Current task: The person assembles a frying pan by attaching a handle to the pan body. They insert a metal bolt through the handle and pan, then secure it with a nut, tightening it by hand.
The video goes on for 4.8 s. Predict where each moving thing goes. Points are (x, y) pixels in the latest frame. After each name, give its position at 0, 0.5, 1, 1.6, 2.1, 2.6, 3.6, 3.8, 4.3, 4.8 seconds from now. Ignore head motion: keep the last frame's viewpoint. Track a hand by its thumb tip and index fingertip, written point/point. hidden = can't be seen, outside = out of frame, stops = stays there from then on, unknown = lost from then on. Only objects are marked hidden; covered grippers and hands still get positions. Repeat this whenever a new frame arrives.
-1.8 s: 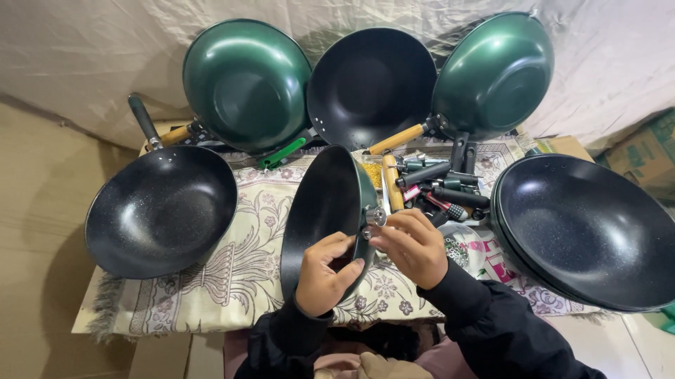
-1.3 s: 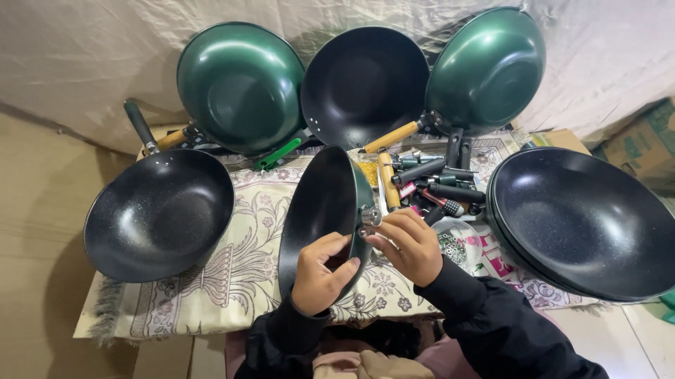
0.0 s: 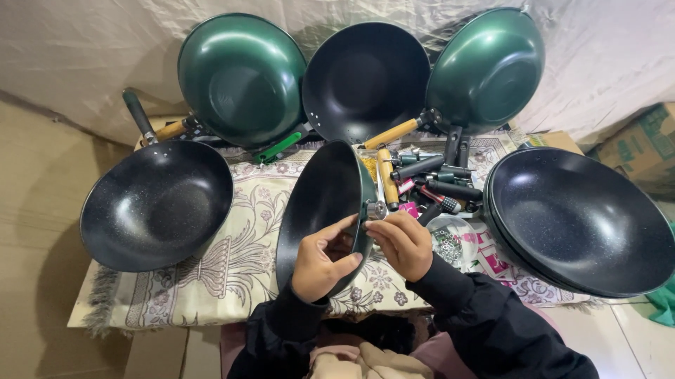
green pan with black interior, no handle: (323, 211) (326, 210) (326, 211) (325, 213) (326, 213) (326, 216) (336, 230) (331, 233) (322, 231) (321, 227)
silver metal handle bracket: (374, 212) (376, 211) (377, 213) (381, 218) (381, 220) (381, 224) (414, 249) (414, 251) (405, 249) hidden
left hand: (363, 259)/(359, 219) (362, 259)/(358, 223) (362, 260)/(358, 227) (361, 267)/(359, 232) (359, 269)/(358, 235) (358, 274)/(359, 240) (396, 285)/(397, 256) (395, 282)/(396, 256) (396, 281)/(393, 253) (451, 239)/(451, 236)
right hand: (370, 226)/(368, 223) (378, 226)/(368, 225) (373, 229)/(372, 225) (375, 233)/(369, 228) (376, 233)/(376, 233) (377, 237)/(373, 237) (410, 230)/(417, 233) (409, 234)/(415, 238) (408, 252)/(403, 239) (453, 240)/(450, 237)

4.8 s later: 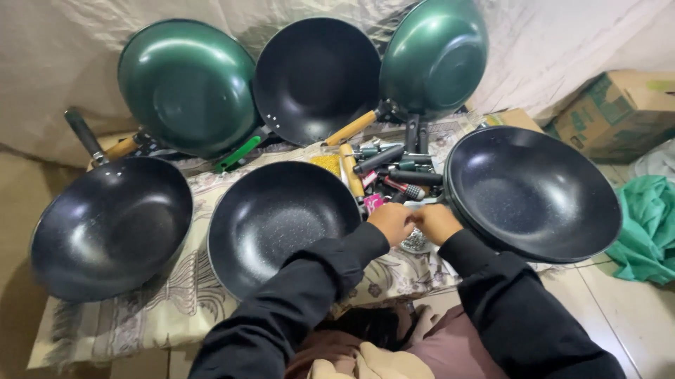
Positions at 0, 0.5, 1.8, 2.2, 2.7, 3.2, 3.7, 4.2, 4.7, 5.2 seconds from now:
left hand: (411, 224)/(411, 221) (413, 220)/(412, 223) (416, 223)/(413, 220) (414, 220)/(410, 219) (409, 222)/(407, 220) (409, 220)/(409, 222) (408, 219)/(412, 218) (416, 220)/(413, 224) (419, 219)/(414, 220) (411, 203)/(405, 202)
right hand: (416, 224)/(413, 222) (422, 222)/(423, 222) (419, 215)/(417, 221) (428, 217)/(420, 215) (419, 226)/(420, 225) (419, 229)/(421, 227) (418, 227)/(422, 226) (419, 215)/(419, 219) (419, 214)/(416, 217) (416, 198)/(416, 203)

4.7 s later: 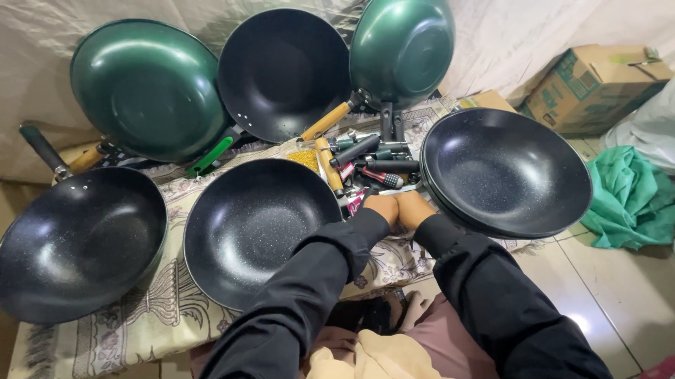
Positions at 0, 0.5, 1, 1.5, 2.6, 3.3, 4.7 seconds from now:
small metal bolt: hidden (390, 189) (344, 199) (330, 212) (338, 231) stops
left hand: (397, 208)/(393, 210) (388, 193)/(383, 193) (345, 204)/(344, 194) (329, 214)/(328, 213) (335, 234)/(333, 230) (336, 235)/(336, 228) (336, 227)/(336, 222)
right hand: (398, 204)/(396, 207) (392, 188)/(392, 193) (348, 204)/(350, 203) (333, 211)/(332, 212) (343, 231)/(344, 198) (347, 234)/(345, 200) (351, 214)/(348, 200)

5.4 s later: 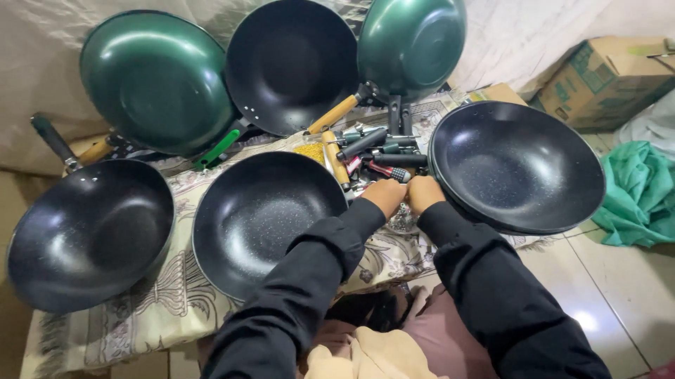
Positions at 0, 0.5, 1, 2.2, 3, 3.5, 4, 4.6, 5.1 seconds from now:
green pan with black interior, no handle: (270, 225) (270, 225) (270, 225) (270, 225) (270, 225) (270, 227) (270, 225) (254, 219) (256, 218)
silver metal handle bracket: (351, 235) (351, 235) (351, 235) (351, 235) (351, 235) (352, 235) (349, 235) (311, 231) (297, 249)
small metal nut: hidden hidden hidden (340, 197) (338, 200) (343, 217) (339, 214) (318, 200) (296, 224)
left hand: (396, 198)/(397, 199) (398, 194)/(396, 200) (398, 196)/(397, 201) (338, 196)/(340, 198) (334, 201)/(335, 206) (350, 243)/(339, 230) (340, 250)/(335, 223) (313, 236)/(303, 217) (305, 246)/(299, 237)
right hand: (412, 195)/(408, 198) (410, 193)/(409, 200) (406, 192)/(407, 201) (343, 200)/(342, 197) (340, 205)/(339, 197) (346, 219)/(345, 216) (339, 214)/(342, 213) (320, 202)/(319, 194) (305, 227)/(297, 222)

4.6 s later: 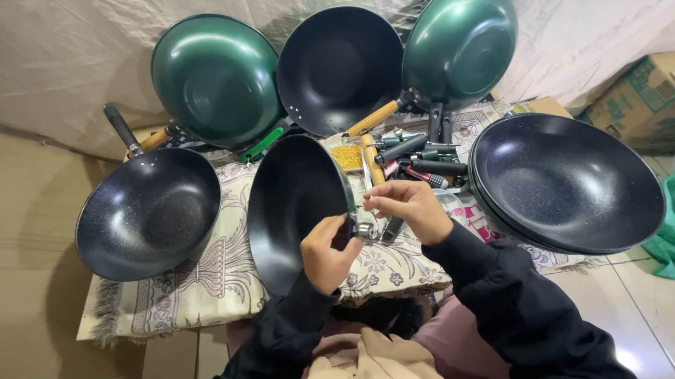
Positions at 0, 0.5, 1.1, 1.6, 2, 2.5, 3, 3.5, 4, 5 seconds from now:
green pan with black interior, no handle: (299, 214) (302, 213) (305, 213) (311, 213) (313, 211) (312, 211) (313, 207) (331, 219) (332, 218) (336, 225)
silver metal handle bracket: (363, 230) (352, 245) (355, 249) (351, 242) (348, 231) (345, 233) (346, 225) (324, 178) (322, 171) (324, 186)
small metal nut: (366, 200) (346, 221) (349, 226) (349, 224) (348, 217) (347, 219) (345, 210) (336, 177) (337, 172) (341, 187)
left hand: (358, 235)/(350, 215) (352, 244)/(347, 234) (355, 251)/(350, 239) (349, 251)/(346, 236) (347, 245)/(347, 227) (343, 247)/(345, 228) (343, 237)/(345, 221) (332, 200)/(332, 195) (335, 198)/(332, 193) (340, 214)/(333, 213)
right hand: (368, 203)/(367, 195) (355, 225)/(348, 219) (355, 227)/(352, 226) (354, 224)/(355, 222) (353, 215)/(353, 215) (352, 217)/(351, 216) (354, 208)/(350, 209) (343, 175)/(339, 172) (343, 169)/(335, 168) (345, 191)/(342, 182)

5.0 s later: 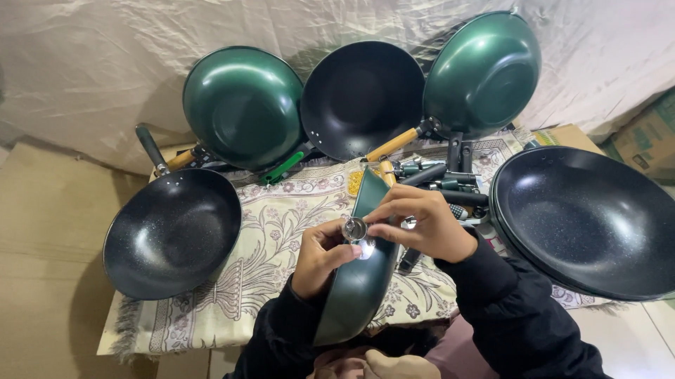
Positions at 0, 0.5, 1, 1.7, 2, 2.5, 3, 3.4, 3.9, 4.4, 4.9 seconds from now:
silver metal handle bracket: (354, 231) (354, 231) (356, 234) (356, 237) (351, 236) (353, 238) (354, 240) (355, 241) stops
right hand: (371, 230)/(368, 221) (368, 229)/(373, 221) (370, 231)/(371, 223) (369, 233)/(370, 224) (372, 226)/(364, 227) (368, 229)/(361, 224) (371, 226)/(367, 229) (382, 221)/(372, 233) (368, 233)/(369, 226) stops

